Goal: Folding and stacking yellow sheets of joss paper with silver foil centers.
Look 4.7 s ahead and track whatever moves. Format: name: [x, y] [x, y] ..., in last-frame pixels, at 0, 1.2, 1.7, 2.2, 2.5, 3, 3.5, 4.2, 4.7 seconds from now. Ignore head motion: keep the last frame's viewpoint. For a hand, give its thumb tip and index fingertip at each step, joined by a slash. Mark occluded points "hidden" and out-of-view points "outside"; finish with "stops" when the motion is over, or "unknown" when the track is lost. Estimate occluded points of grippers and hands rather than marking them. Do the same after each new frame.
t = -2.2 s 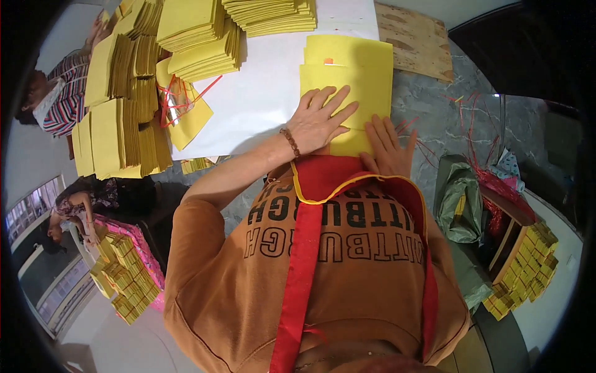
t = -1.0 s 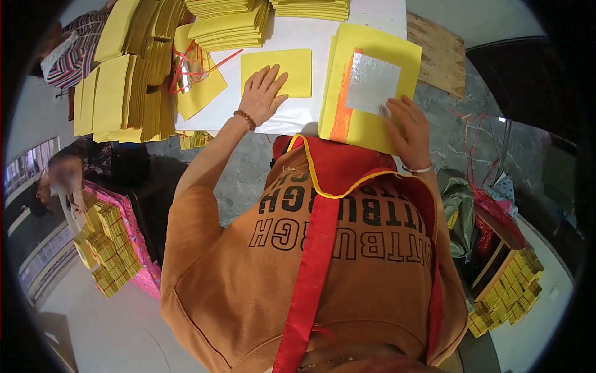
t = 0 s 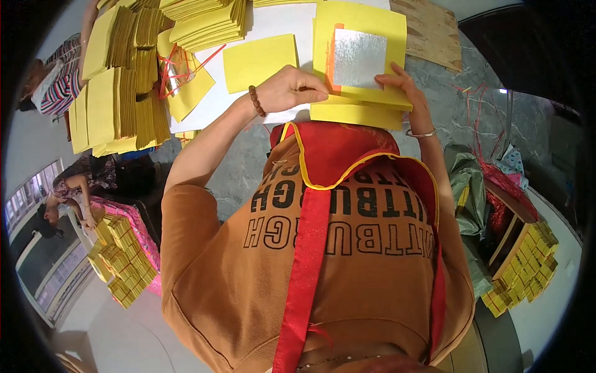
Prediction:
yellow joss paper bundle with silver foil: [360, 59] [359, 58] [362, 62] [362, 71] [356, 70] [357, 69] [355, 71] [329, 45] [256, 57]
left hand: [323, 97]/[325, 96] [321, 90]/[323, 93] [322, 91]/[333, 78] [319, 88]/[314, 83] [319, 70]/[308, 81] [341, 89]/[341, 58] [342, 117]/[355, 87] [294, 64]/[308, 42] [251, 75]/[257, 56]
right hand: [409, 80]/[380, 80] [418, 91]/[385, 74] [387, 92]/[382, 84] [389, 105]/[386, 96] [387, 83]/[389, 69] [383, 82]/[392, 64] [361, 127]/[368, 95] [427, 103]/[430, 78] [412, 99]/[404, 83]

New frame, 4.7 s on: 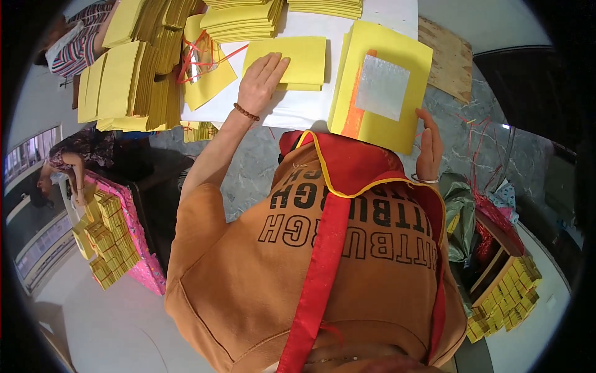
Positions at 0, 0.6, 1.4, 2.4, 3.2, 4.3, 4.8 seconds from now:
yellow joss paper bundle with silver foil: [381, 88] [381, 88] [391, 99] [388, 117] [388, 93] stops
left hand: [275, 78]/[285, 61] [291, 91]/[299, 75] [345, 116]/[345, 114] [332, 117]/[351, 114] [349, 84]/[340, 82] [355, 142]/[378, 114] [371, 111]/[391, 97]
right hand: [426, 129]/[420, 112] [395, 135]/[397, 119] [422, 125]/[401, 115] [405, 146]/[406, 136] [403, 114]/[414, 96] [399, 124]/[417, 110] [407, 126]/[424, 111]

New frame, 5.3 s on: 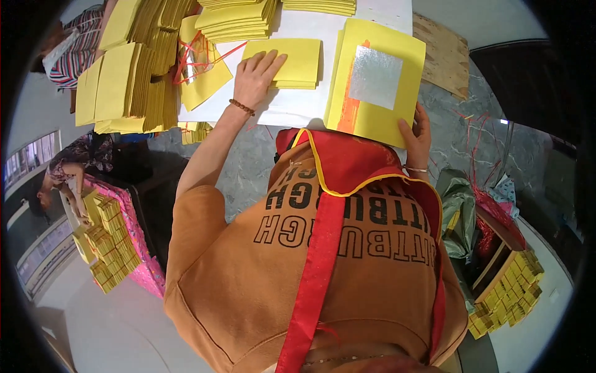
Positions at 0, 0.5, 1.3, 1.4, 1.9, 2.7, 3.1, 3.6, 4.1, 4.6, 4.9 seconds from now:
yellow joss paper bundle with silver foil: [374, 80] [374, 80] [375, 78] [375, 78] [376, 79] [372, 97] [373, 87] stops
left hand: [268, 73]/[283, 54] [276, 96]/[285, 63] [341, 123]/[345, 114] [344, 112]/[345, 109] [339, 104]/[343, 105] [331, 113]/[339, 108] [337, 85]/[326, 94] [336, 76]/[331, 76] [350, 130]/[366, 99] [345, 122]/[364, 101] [347, 111]/[369, 95]
right hand: [400, 121]/[413, 102] [400, 126]/[412, 106] [407, 120]/[396, 114] [417, 119]/[398, 113] [428, 120]/[399, 109] [402, 137]/[403, 127] [400, 106]/[409, 92] [399, 98]/[414, 86] [384, 104]/[414, 84] [402, 111]/[410, 98] [405, 112]/[413, 99]

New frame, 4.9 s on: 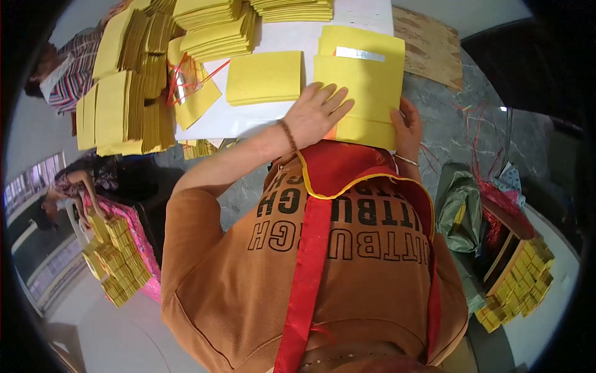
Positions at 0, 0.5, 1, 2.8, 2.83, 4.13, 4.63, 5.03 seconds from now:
yellow joss paper bundle with silver foil: [358, 89] [287, 62] [265, 75] [261, 73] stops
yellow joss paper bundle with silver foil: hidden [361, 80] [361, 80] [359, 80] [359, 80] [360, 82] [361, 98] [358, 91]
left hand: [333, 117]/[352, 100] [266, 77]/[278, 53] [267, 103]/[266, 78] [329, 121]/[328, 117] [328, 120]/[327, 116] [321, 107]/[333, 93] [316, 110]/[316, 106] [322, 87]/[310, 100]
right hand: [393, 112]/[400, 97] [379, 120]/[405, 94] [379, 124]/[393, 100] [409, 114]/[380, 103] [410, 113]/[380, 103] [388, 110]/[388, 97] [382, 129]/[380, 120] [381, 108]/[397, 86]

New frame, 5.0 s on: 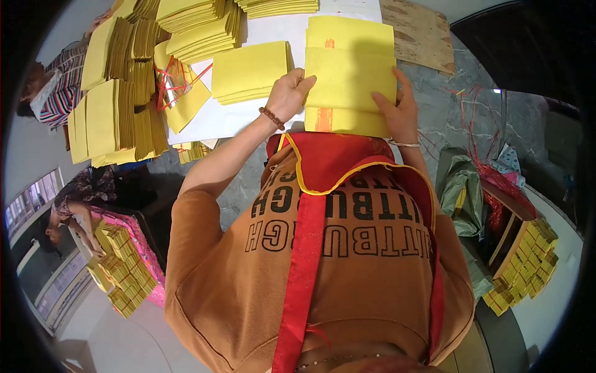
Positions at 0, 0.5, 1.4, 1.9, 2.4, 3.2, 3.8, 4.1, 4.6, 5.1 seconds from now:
yellow joss paper bundle with silver foil: [350, 79] [350, 79] [348, 82] [351, 77] [251, 66] stops
yellow joss paper bundle with silver foil: hidden hidden hidden hidden [351, 77] [351, 77] [351, 76] [351, 76] [352, 73] [350, 101]
left hand: [313, 79]/[302, 92] [313, 76]/[305, 69] [337, 121]/[351, 95] [335, 94]/[351, 75] [239, 82]/[252, 62] [278, 102]/[288, 70] [322, 114]/[320, 108] [316, 106]/[317, 106] [318, 103]/[322, 98] [300, 102]/[324, 102]
right hand: [375, 95]/[389, 73] [373, 92]/[384, 75] [382, 105]/[386, 93] [386, 108]/[409, 88] [384, 106]/[401, 86] [366, 116]/[371, 100] [400, 99]/[375, 98] [405, 98]/[375, 97] [376, 109]/[377, 92] [380, 117]/[382, 103]

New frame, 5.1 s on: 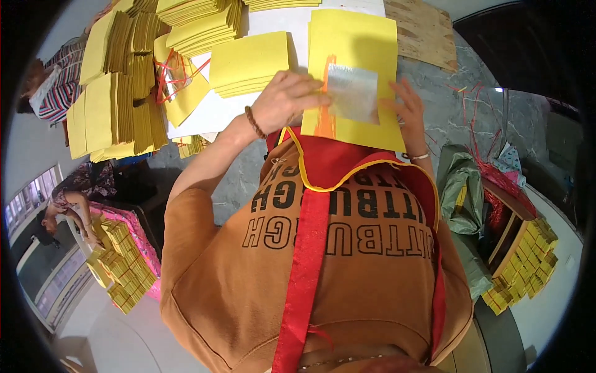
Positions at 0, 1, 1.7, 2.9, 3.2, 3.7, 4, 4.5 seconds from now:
yellow joss paper bundle with silver foil: [353, 95] [351, 70] [350, 72] [254, 59] [254, 61] [250, 58] stops
left hand: [302, 95]/[326, 95] [316, 72]/[307, 54] [341, 118]/[350, 83] [246, 79]/[256, 55] [249, 84]/[253, 55] [268, 86]/[271, 50] [320, 124]/[334, 97] [324, 99]/[325, 98]
right hand: [384, 111]/[386, 98] [378, 87]/[387, 68] [371, 95]/[397, 73] [380, 102]/[394, 81] [380, 102]/[395, 80] [387, 101]/[386, 88] [388, 96]/[383, 85] [403, 92]/[383, 84]

